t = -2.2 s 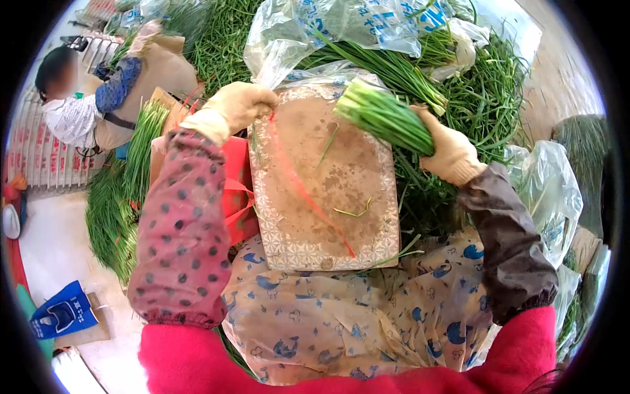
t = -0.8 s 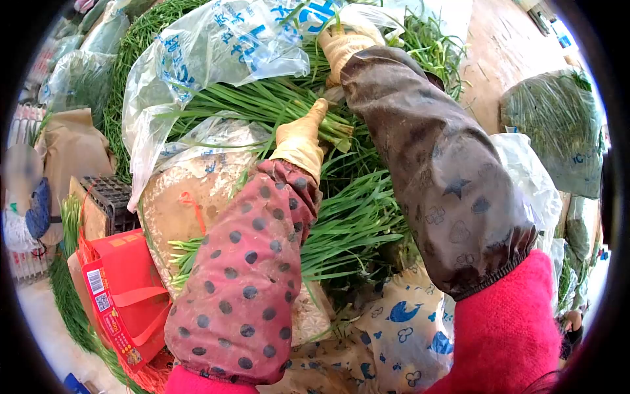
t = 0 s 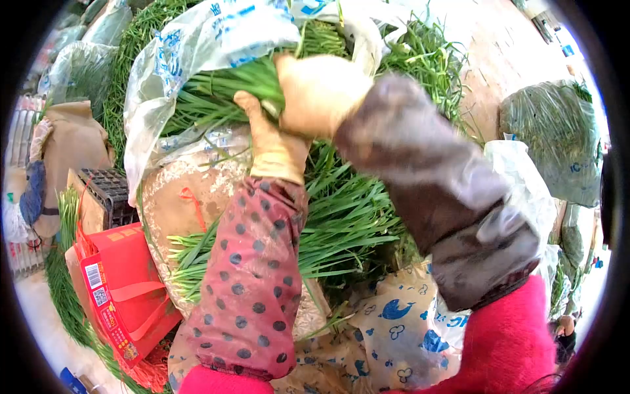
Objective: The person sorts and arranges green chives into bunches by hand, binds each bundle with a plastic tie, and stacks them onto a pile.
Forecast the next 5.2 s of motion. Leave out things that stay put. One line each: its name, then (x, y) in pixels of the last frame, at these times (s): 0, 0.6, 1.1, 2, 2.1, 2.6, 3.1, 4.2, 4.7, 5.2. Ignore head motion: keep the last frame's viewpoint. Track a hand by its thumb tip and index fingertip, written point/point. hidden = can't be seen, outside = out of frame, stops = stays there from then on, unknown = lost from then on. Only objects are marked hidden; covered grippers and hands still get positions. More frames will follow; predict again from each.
bunch of green chives: (246, 91) (110, 149) outside outside outside hidden outside outside outside outside
left hand: (232, 97)/(279, 76) (160, 219)/(217, 161) outside outside/(199, 375) outside/(206, 378) outside outside outside outside outside
right hand: (292, 109)/(293, 70) (245, 273)/(235, 205) outside outside outside outside outside (389, 298)/(380, 292) outside/(305, 393) outside

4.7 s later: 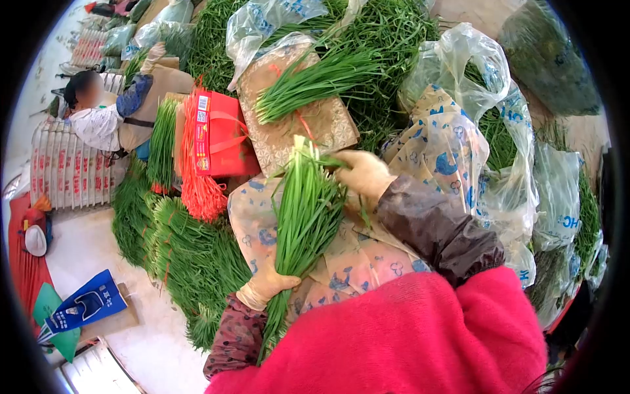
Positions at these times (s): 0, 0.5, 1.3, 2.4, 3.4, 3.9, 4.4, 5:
bunch of green chives: (305, 217) (307, 225) (296, 232) (302, 233) (311, 234) (308, 231) (313, 235) (285, 228)
left hand: (302, 280)/(298, 244) (290, 279)/(283, 230) (266, 275)/(274, 239) (270, 275)/(273, 247) (270, 270)/(287, 249) (279, 271)/(269, 243) (289, 276)/(281, 247) (281, 288)/(290, 266)
right hand: (340, 168)/(334, 153) (336, 207)/(329, 163) (334, 217)/(338, 195) (352, 174)/(348, 162) (345, 161)/(353, 160) (303, 163)/(297, 161) (340, 198)/(321, 191) (334, 142)/(329, 137)

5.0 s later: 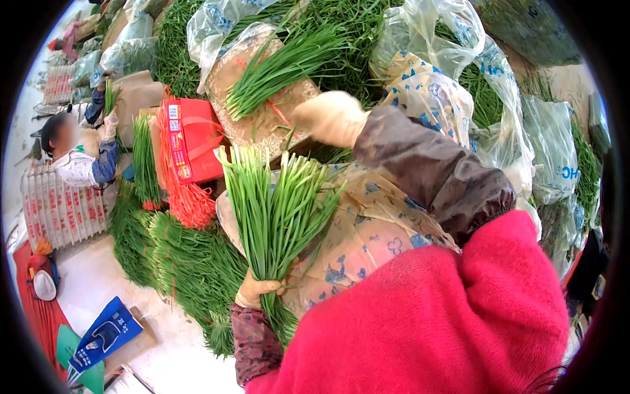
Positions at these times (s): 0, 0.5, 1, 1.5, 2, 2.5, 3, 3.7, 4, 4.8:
bunch of green chives: (274, 222) (268, 221) (265, 220) (273, 225) (265, 216) (263, 215) (268, 217) (259, 214) (261, 214) (324, 206)
left hand: (279, 284)/(286, 260) (276, 282)/(286, 255) (280, 279)/(290, 251) (280, 280)/(294, 254) (276, 276)/(287, 245) (277, 274)/(291, 244) (276, 275)/(292, 247) (268, 271)/(284, 241) (272, 273)/(284, 244) (304, 292)/(301, 248)
right hand: (307, 125)/(302, 120) (311, 170)/(303, 157) (303, 188)/(308, 153) (336, 130)/(332, 127) (309, 175)/(311, 176) (298, 186)/(305, 170) (351, 124)/(354, 119) (312, 155)/(312, 149) (312, 137)/(315, 135) (306, 116)/(271, 154)

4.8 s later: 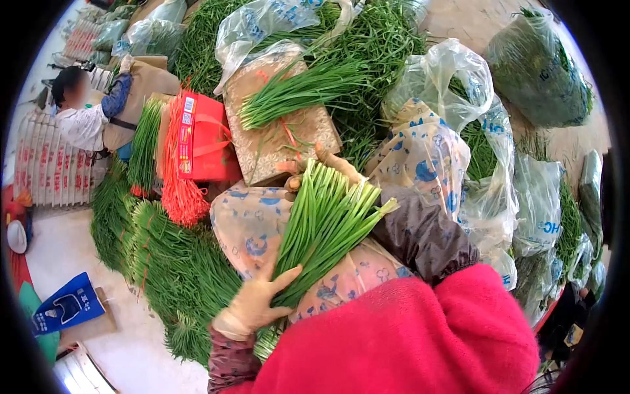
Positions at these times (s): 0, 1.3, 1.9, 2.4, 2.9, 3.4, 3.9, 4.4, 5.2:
bunch of green chives: (323, 227) (311, 240) (306, 239) (304, 232) (303, 228) (304, 233) (287, 247) (299, 248) (318, 233)
left hand: (287, 306)/(293, 263) (306, 263)/(307, 240) (302, 260)/(304, 242) (303, 256)/(296, 237) (301, 254)/(294, 235) (294, 233)/(284, 211) (294, 240)/(283, 217) (278, 239)/(278, 215) (329, 250)/(302, 216)
right hand: (323, 141)/(283, 169) (374, 150)/(373, 139) (333, 174)/(330, 166) (314, 196)/(298, 167) (338, 181)/(332, 181) (403, 126)/(387, 113) (306, 216)/(289, 162) (296, 220)/(271, 169) (302, 193)/(298, 176)

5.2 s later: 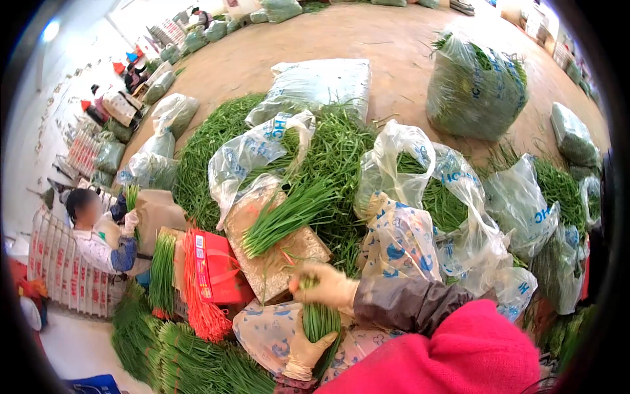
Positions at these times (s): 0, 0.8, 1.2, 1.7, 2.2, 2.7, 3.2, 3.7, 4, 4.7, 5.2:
bunch of green chives: (320, 323) (291, 316) (314, 330) (284, 314) (262, 314) (255, 316) (261, 317) (264, 318) (234, 318) (244, 228) (286, 214)
left hand: (334, 334)/(308, 316) (265, 347)/(242, 287) (264, 325)/(291, 295) (239, 299)/(240, 283) (194, 305)/(188, 288) (204, 306)/(210, 297) (211, 307)/(218, 299) (196, 315)/(193, 304) (205, 313)/(200, 297) (282, 273)/(274, 257) (272, 250)/(254, 218)
right hand: (297, 297)/(293, 286) (242, 317)/(223, 307) (259, 323)/(245, 317) (251, 268)/(250, 258) (320, 235)/(324, 216) (284, 333)/(262, 330) (281, 325)/(280, 320) (313, 279)/(302, 247) (261, 339)/(226, 288) (257, 221)/(236, 216) (275, 238)/(257, 219)

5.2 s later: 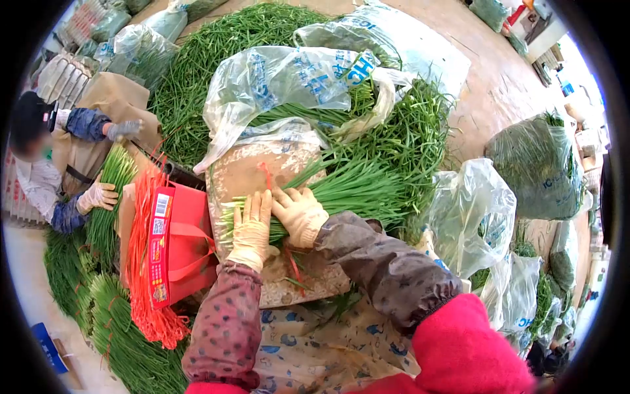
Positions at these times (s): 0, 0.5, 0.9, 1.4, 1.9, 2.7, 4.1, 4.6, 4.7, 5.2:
bunch of green chives: (320, 209) (307, 218) (299, 223) (298, 222) (306, 216) (282, 217) hidden hidden hidden hidden
bunch of green chives: (295, 116) (295, 116) (295, 113) (290, 116) (290, 94) (300, 122) outside (291, 336) (280, 357) outside
left hand: (275, 247)/(269, 193) (265, 226)/(269, 197) (265, 226)/(268, 198) (265, 225)/(269, 198) (276, 250)/(266, 193) (342, 149)/(360, 139) (316, 388)/(325, 344) (288, 300)/(276, 265) (290, 300)/(278, 266) (312, 347)/(285, 304)
right hand: (290, 238)/(271, 196) (343, 120)/(339, 113) (329, 110)/(324, 98) (331, 124)/(327, 113) (323, 99)/(327, 84) (346, 158)/(360, 131) (358, 384)/(327, 327) (288, 346)/(266, 301) (293, 348)/(266, 309) (269, 369)/(251, 338)

